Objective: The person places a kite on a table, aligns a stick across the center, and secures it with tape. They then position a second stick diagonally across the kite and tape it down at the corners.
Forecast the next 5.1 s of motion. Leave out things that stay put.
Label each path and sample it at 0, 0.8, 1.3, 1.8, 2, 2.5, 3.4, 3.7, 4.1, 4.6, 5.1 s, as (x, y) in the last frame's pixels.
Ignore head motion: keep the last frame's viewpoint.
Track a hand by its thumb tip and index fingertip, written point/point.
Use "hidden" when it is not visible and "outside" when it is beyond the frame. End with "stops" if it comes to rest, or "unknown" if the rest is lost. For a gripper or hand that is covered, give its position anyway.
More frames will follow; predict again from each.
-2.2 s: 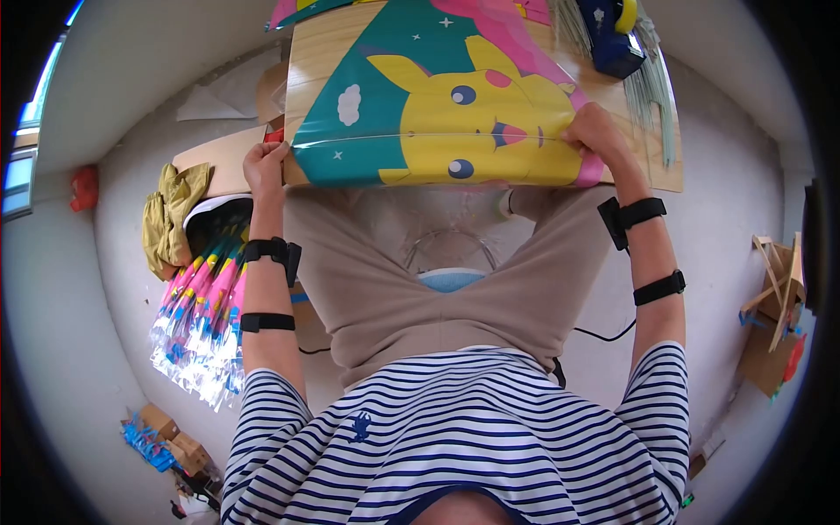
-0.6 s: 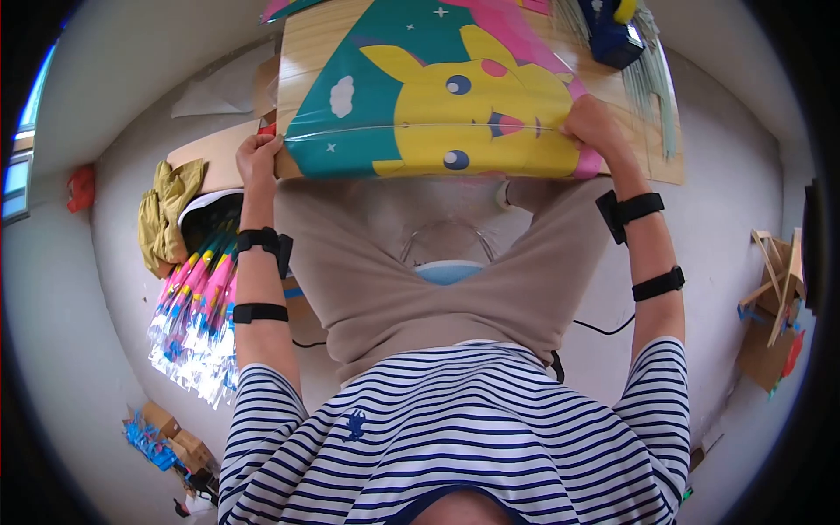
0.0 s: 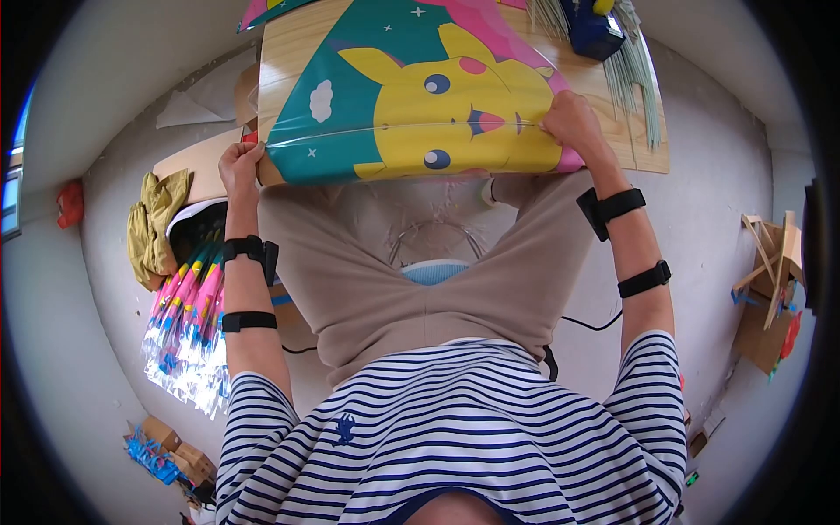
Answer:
Pikachu print kite: (424, 96) (426, 94) (408, 91) (414, 99) (414, 97) (416, 98) (412, 98) (411, 97) (423, 93) stops
thin pale kite stick: (419, 123) (417, 124) (396, 124) (393, 126) (397, 125) (414, 126) (395, 126) (396, 126) (413, 126) stops
left hand: (260, 144)/(257, 147) (261, 143)/(257, 145) (261, 142)/(258, 145) (309, 123)/(307, 115) (357, 126)/(356, 121) (361, 127)/(357, 123) (324, 130)/(324, 128) (273, 142)/(271, 139) (274, 142)/(271, 140) (281, 165)/(280, 161) (295, 178)/(294, 172)
right hand: (552, 119)/(554, 119) (552, 124)/(561, 124) (386, 116)/(386, 114) (388, 120)/(387, 120) (389, 120)/(386, 120) (520, 122)/(520, 116) (402, 122)/(401, 119) (406, 122)/(406, 119) (546, 129)/(547, 122) (616, 20)/(614, 26) (626, 57)/(617, 56)

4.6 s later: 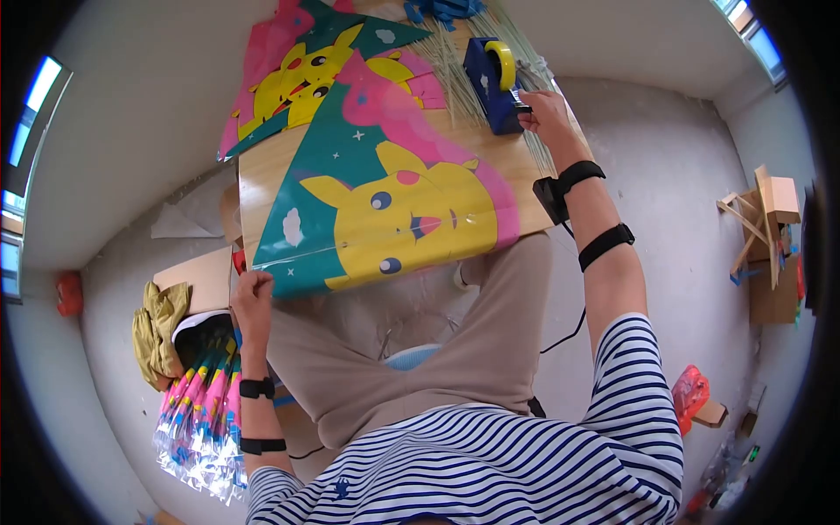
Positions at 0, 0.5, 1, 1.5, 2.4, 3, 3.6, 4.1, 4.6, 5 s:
Pikachu print kite: (378, 203) (378, 206) (378, 205) (379, 205) (379, 205) (379, 206) (356, 213) stops
strip of clear tape: (521, 108) (523, 124) (520, 124) hidden hidden hidden (431, 238) (357, 269) (332, 278) (335, 247)
short piece of clear tape: hidden hidden hidden hidden (521, 108) (530, 140) hidden hidden hidden hidden
left hand: (267, 283)/(265, 279) (279, 292)/(278, 288) (282, 294)/(280, 291) (285, 295)/(283, 292) (288, 293)/(287, 290) (291, 292)/(291, 289) (329, 237)/(347, 221) (297, 249)/(341, 254) (309, 268)/(312, 270) (307, 249)/(304, 253)
right hand: (519, 90)/(521, 96) (534, 122)/(528, 123) (530, 112)/(523, 120) (566, 115)/(530, 126) (539, 112)/(535, 110) (531, 152)/(536, 153) (438, 218)/(435, 226) (374, 246)/(376, 255) (356, 247)/(360, 256) (360, 237)/(371, 239)

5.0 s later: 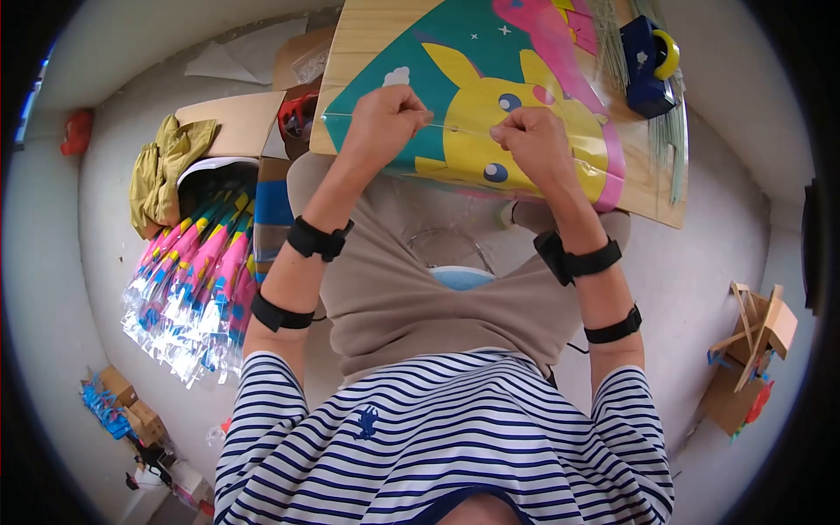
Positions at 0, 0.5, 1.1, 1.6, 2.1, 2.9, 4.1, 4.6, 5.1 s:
left hand: (426, 116)/(418, 118) (425, 123)/(417, 125) (426, 124)/(417, 124) (427, 124)/(417, 124) (428, 125)/(417, 124) (428, 122)/(415, 123) (386, 176)/(368, 129) (444, 195)/(448, 134) (446, 197)/(454, 136)
right hand: (496, 131)/(504, 138) (492, 138)/(493, 140) (493, 139)/(493, 139) (494, 138)/(494, 139) (494, 138)/(495, 140) (493, 134)/(497, 137) (466, 177)/(473, 138) (476, 190)/(483, 140) (579, 199)/(609, 169)

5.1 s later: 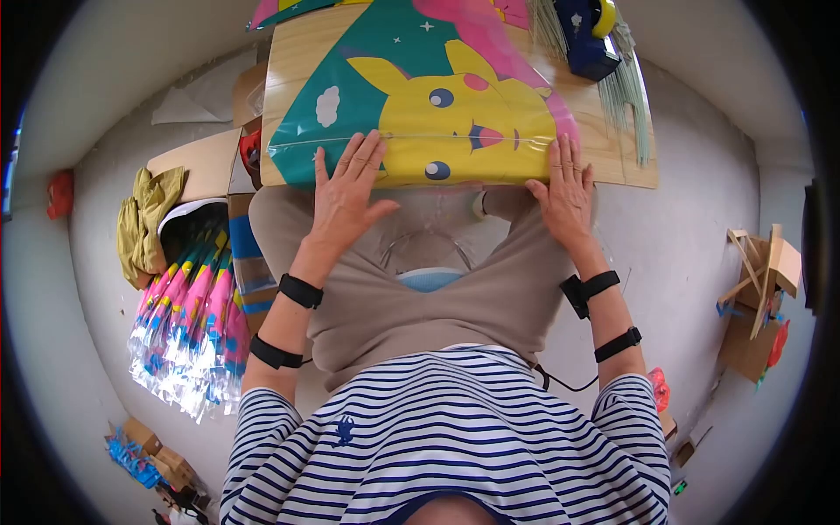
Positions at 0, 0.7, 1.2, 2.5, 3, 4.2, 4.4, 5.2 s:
Pikachu print kite: (429, 109) (419, 101) (416, 112) (431, 140) (424, 143) (409, 158) (409, 158) (385, 182)
thin pale kite stick: (420, 136) (407, 132) (386, 136) (400, 165) (391, 156) (377, 159) (378, 159) (360, 178)
short piece of clear tape: hidden hidden (268, 140) (262, 147) (243, 146) (237, 158) (237, 157) hidden
left hand: (391, 205)/(384, 144) (253, 168)/(261, 159) (280, 173)/(285, 176) (260, 163)/(260, 160) (258, 169)/(260, 162) (233, 160)/(235, 158) (234, 160)/(237, 157) (196, 176)/(207, 108)
right hand: (533, 180)/(558, 142) (284, 134)/(270, 124) (272, 127)/(269, 122) (278, 123)/(279, 116) (253, 141)/(258, 139) (234, 152)/(242, 149) (235, 152)/(243, 151) (180, 208)/(162, 208)

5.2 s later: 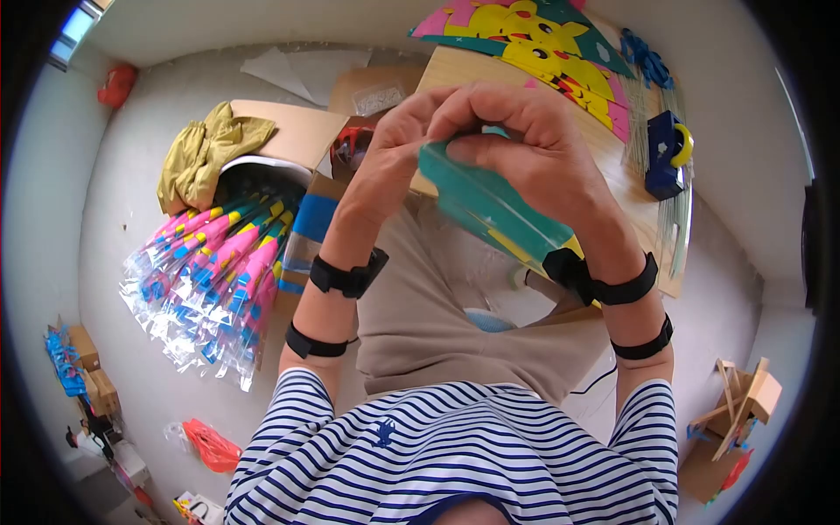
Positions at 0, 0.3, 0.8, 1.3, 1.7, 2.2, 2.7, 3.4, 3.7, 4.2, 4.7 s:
Pikachu print kite: (512, 223) (591, 244) (655, 294) (579, 234) (612, 252) (639, 242) (700, 287) (563, 243) (549, 238) (523, 226) (556, 203)
thin pale kite stick: (512, 211) (634, 254) (702, 291) (613, 207) (623, 224) (643, 214) (722, 284) (572, 236) (556, 230) (561, 197) (561, 197)
left hand: (459, 137)/(466, 91) (541, 209)/(557, 146) (664, 247)/(657, 185) (583, 221)/(597, 194) (572, 199)/(587, 173) (609, 147)/(625, 126) outside (509, 103)/(506, 101) (470, 142)/(477, 129) (403, 139)/(418, 110) (513, 265)/(557, 217)
right hand: (459, 154)/(443, 141) (685, 157)/(693, 111) (754, 162)/(766, 152) (591, 338)/(646, 300) (494, 326)/(588, 285) (564, 299)/(640, 284) (760, 331)/(768, 319) (672, 219)/(673, 214) (640, 221)/(643, 218) (686, 207)/(686, 206) (683, 180)/(684, 184)

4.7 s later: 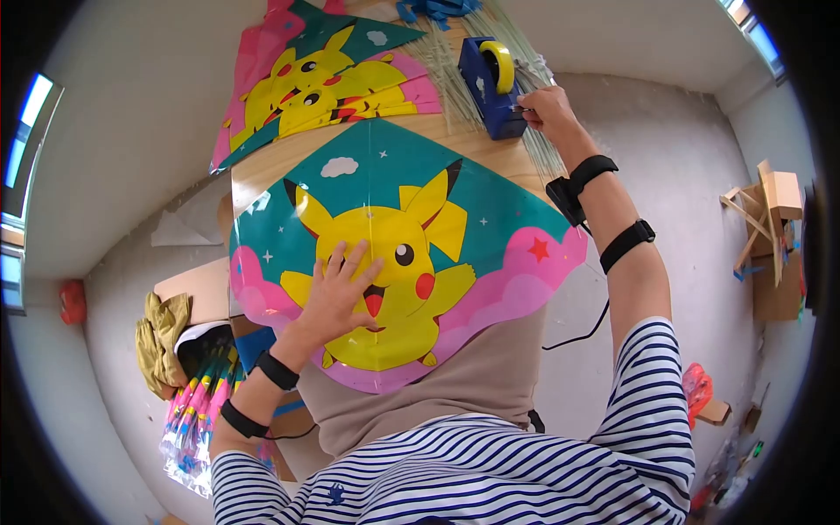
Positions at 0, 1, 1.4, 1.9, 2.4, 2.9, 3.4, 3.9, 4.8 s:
thin pale kite stick: (370, 236) (370, 236) (370, 236) (370, 236) (370, 236) (369, 237) (353, 230) (346, 239) (348, 238)
piece of clear tape: (517, 109) (520, 131) (517, 129) (482, 129) (434, 178) (434, 178) (388, 63) (373, 63) (382, 68)
left hand: (372, 326)/(380, 262) (386, 329)/(391, 265) (392, 329)/(395, 266) (390, 324)/(388, 265) (332, 148)/(327, 139) (341, 130)/(338, 124) (364, 95)/(367, 84) (374, 101)/(377, 89) (385, 94)/(385, 92)
right hand: (519, 97)/(524, 100) (534, 119)/(527, 131) (520, 124)/(518, 129) (484, 129)/(483, 128) (436, 178)/(438, 181) (438, 181)/(439, 181) (404, 58)/(409, 60) (387, 51)/(382, 53) (389, 46)/(393, 58)

